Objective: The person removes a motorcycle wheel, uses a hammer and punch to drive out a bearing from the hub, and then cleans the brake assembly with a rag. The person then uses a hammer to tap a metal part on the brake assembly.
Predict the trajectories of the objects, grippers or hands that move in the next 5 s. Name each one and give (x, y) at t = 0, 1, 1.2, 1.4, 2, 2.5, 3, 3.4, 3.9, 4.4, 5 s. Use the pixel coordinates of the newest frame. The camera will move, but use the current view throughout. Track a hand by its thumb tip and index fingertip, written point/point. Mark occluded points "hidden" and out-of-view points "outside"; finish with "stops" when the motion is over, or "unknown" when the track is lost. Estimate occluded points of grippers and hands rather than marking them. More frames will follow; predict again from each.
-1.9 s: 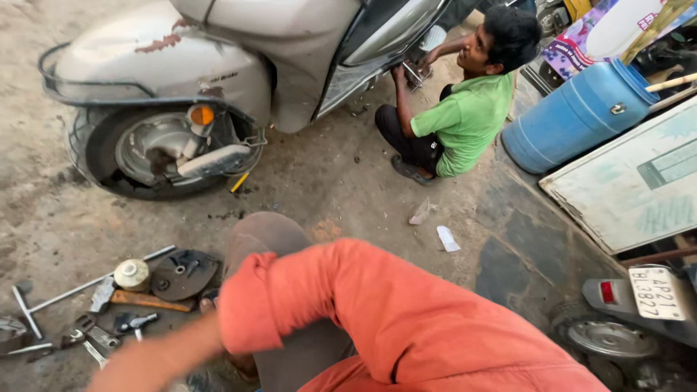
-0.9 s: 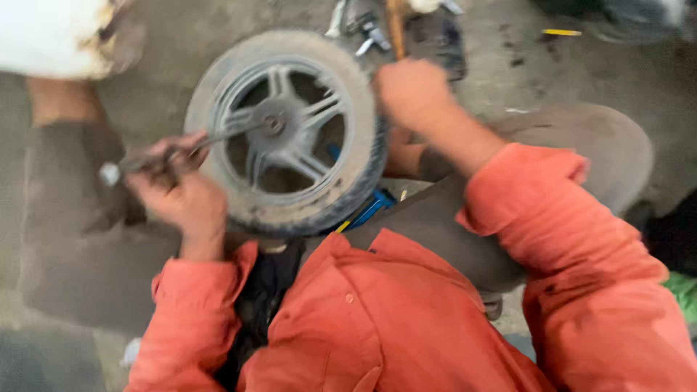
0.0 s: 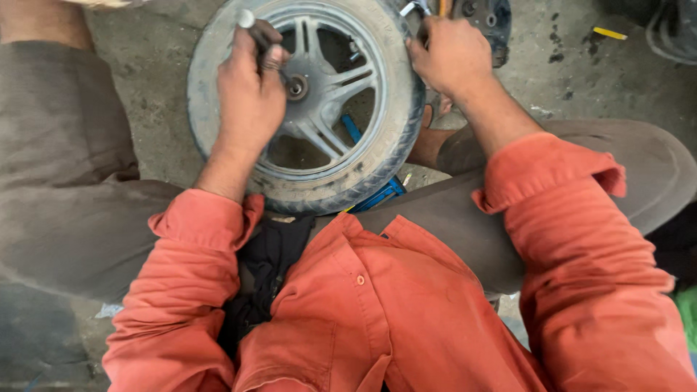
hammer with orange handle: (444, 7) (461, 5) (464, 5) outside outside outside (392, 56) (397, 55) (385, 62) (373, 54) outside
long metal punch: (265, 46) (266, 67) (274, 54) (287, 41) (322, 15) (323, 25) (313, 56) (308, 69) (294, 57) (292, 29) (340, 49)
left hand: (276, 46)/(271, 37) (278, 66)/(277, 65) (282, 63)/(281, 56) (295, 49)/(291, 39) (322, 34)/(320, 13) (327, 42)/(322, 17) (318, 64)/(313, 56) (300, 80)/(304, 54) (297, 67)/(297, 47) (296, 39)/(294, 11) (355, 76)/(332, 34)

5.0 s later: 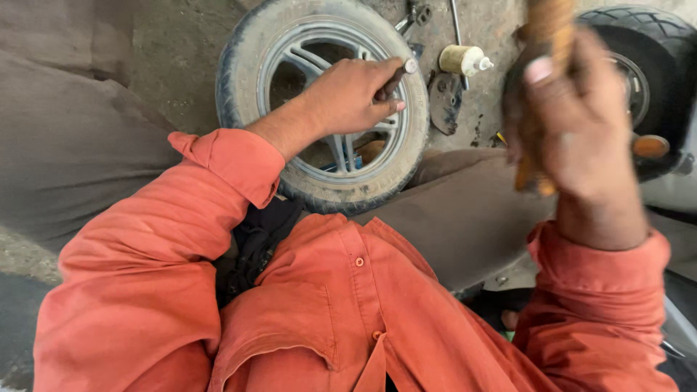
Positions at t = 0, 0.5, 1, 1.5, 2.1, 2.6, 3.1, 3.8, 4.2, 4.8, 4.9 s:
hammer with orange handle: (548, 38) (577, 118) (608, 38) (481, 96) (524, 45) (461, 88) (450, 95) (435, 108) (433, 90) (446, 79) (443, 91)
long metal punch: (393, 79) (393, 66) (390, 69) (392, 70) (392, 64) (382, 75) (371, 50) (358, 40) (359, 35) (371, 27) (367, 28)
left hand: (398, 104)/(390, 66) (381, 84)/(389, 65) (376, 87)/(382, 76) (372, 90)/(385, 71) (378, 83)/(385, 71) (368, 94)/(381, 72) (374, 62)/(386, 42) (364, 54)/(355, 23) (372, 33)/(366, 17) (380, 34)/(372, 6) (380, 27)/(371, 6)
right hand: (543, 71)/(526, 60) outside/(578, 13) outside (479, 131)/(476, 118) (513, 80)/(500, 76) (457, 109)/(455, 108) (440, 105)/(432, 101) (423, 120)/(418, 110) (421, 119)/(430, 100) (430, 80)/(435, 74) (421, 93)/(426, 80)

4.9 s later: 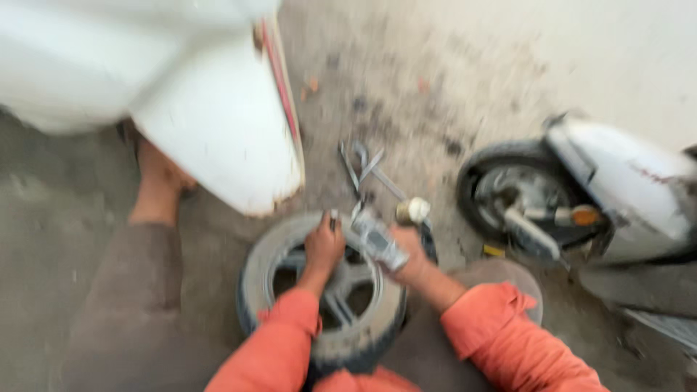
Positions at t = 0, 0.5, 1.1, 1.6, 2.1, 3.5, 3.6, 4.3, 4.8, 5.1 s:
hammer with orange handle: (383, 245) (352, 225) (368, 210) (356, 209) (388, 212) (350, 250) (343, 259) (343, 258) (350, 224) (349, 238)
long metal punch: (332, 223) (322, 217) (324, 217) (339, 224) (336, 225) (229, 300) (229, 300) (237, 274) (232, 249) (242, 274)
five-spoke wheel with tyre: (323, 291) (323, 291) (323, 291) (323, 291) (323, 291) (318, 278) (312, 277) (316, 265) (309, 225) (308, 236)
left hand: (339, 220)/(331, 210) (330, 214)/(326, 209) (335, 205)/(333, 221) (346, 220)/(344, 230) (345, 215)/(344, 228) (301, 300)/(284, 282) (294, 309)/(277, 281) (294, 280)/(284, 241) (288, 252)/(275, 230) (295, 267)/(279, 246)
right hand: (370, 251)/(368, 243) (353, 238)/(360, 231) (362, 222)/(367, 207) (346, 208)/(354, 208) (383, 216)/(384, 225) (338, 259)/(338, 263) (334, 272)/(331, 276) (330, 266)/(327, 257) (332, 216)/(337, 207) (332, 230)/(338, 221)

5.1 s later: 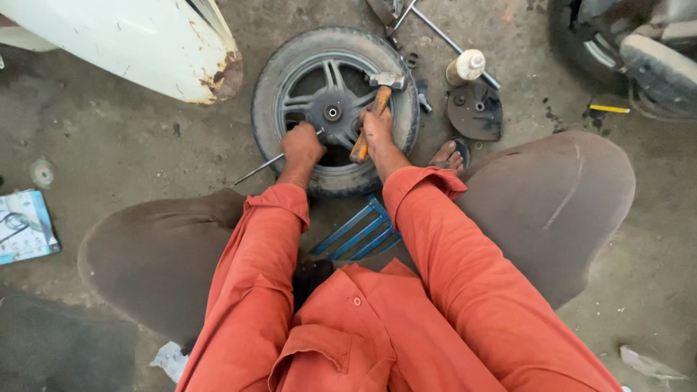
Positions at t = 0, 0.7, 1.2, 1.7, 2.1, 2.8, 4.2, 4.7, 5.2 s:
hammer with orange handle: (378, 107) (391, 63) (441, 78) (458, 137) (457, 138) (423, 137) (407, 146) (396, 118) (378, 154)
long metal punch: (274, 159) (293, 150) (292, 143) (329, 66) (325, 75) (362, 77) (369, 88) (348, 70) (350, 67)
five-spoke wheel with tyre: (334, 111) (350, 113) stops
left hand: (328, 148)/(308, 127) (337, 123)/(334, 120) (353, 97)/(332, 97) (336, 40)/(341, 75) (340, 52)/(339, 85) (368, 50)/(365, 77) (373, 66)/(375, 89) (363, 36)/(371, 60) (367, 30)/(367, 58)
right hand: (354, 100)/(363, 87) (363, 75)/(361, 67) (422, 105)/(415, 87) (446, 164)/(435, 143) (448, 170)/(434, 147) (419, 175)/(413, 148) (398, 161)/(408, 148) (376, 138)/(386, 114) (380, 174)/(368, 144)

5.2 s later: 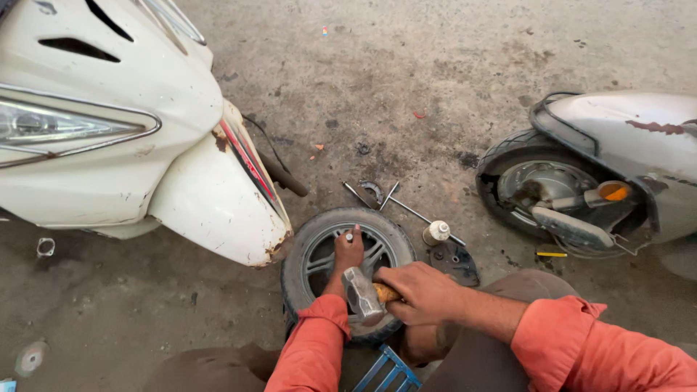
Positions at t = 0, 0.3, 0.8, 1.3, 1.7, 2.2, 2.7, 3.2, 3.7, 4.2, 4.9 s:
hammer with orange handle: (384, 293) (376, 307) (393, 291) (387, 248) (392, 248) (381, 277) (380, 277) (382, 246) (372, 242) (369, 253) (372, 272)
right hand: (388, 308)/(377, 287) (377, 309)/(366, 294) (395, 292)/(390, 284) (387, 266)/(387, 258) (395, 258)/(391, 248) (380, 279)/(375, 271) (384, 277)/(372, 265) (384, 257)/(383, 248) (376, 248)/(375, 239) (374, 263)/(364, 246) (368, 284)/(368, 264)

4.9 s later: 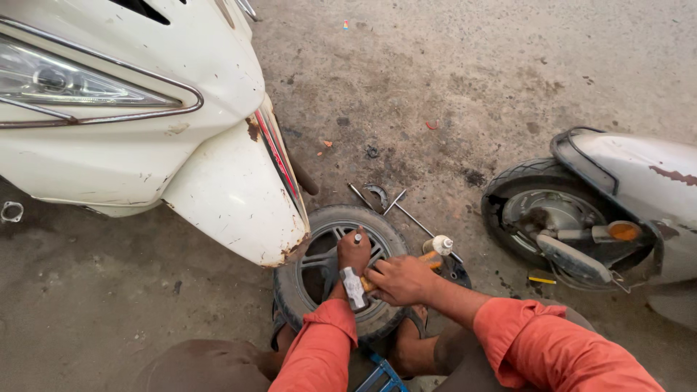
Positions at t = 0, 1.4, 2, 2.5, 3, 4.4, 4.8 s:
hammer with orange handle: (376, 281) (380, 250) (399, 235) (408, 225) (402, 232) (411, 283) (397, 331)
right hand: (371, 293)/(372, 272) (374, 254)/(378, 243) (398, 231)/(391, 232) (410, 228)/(405, 234) (399, 233)/(397, 241) (407, 293)/(409, 279) (404, 327)/(386, 314)

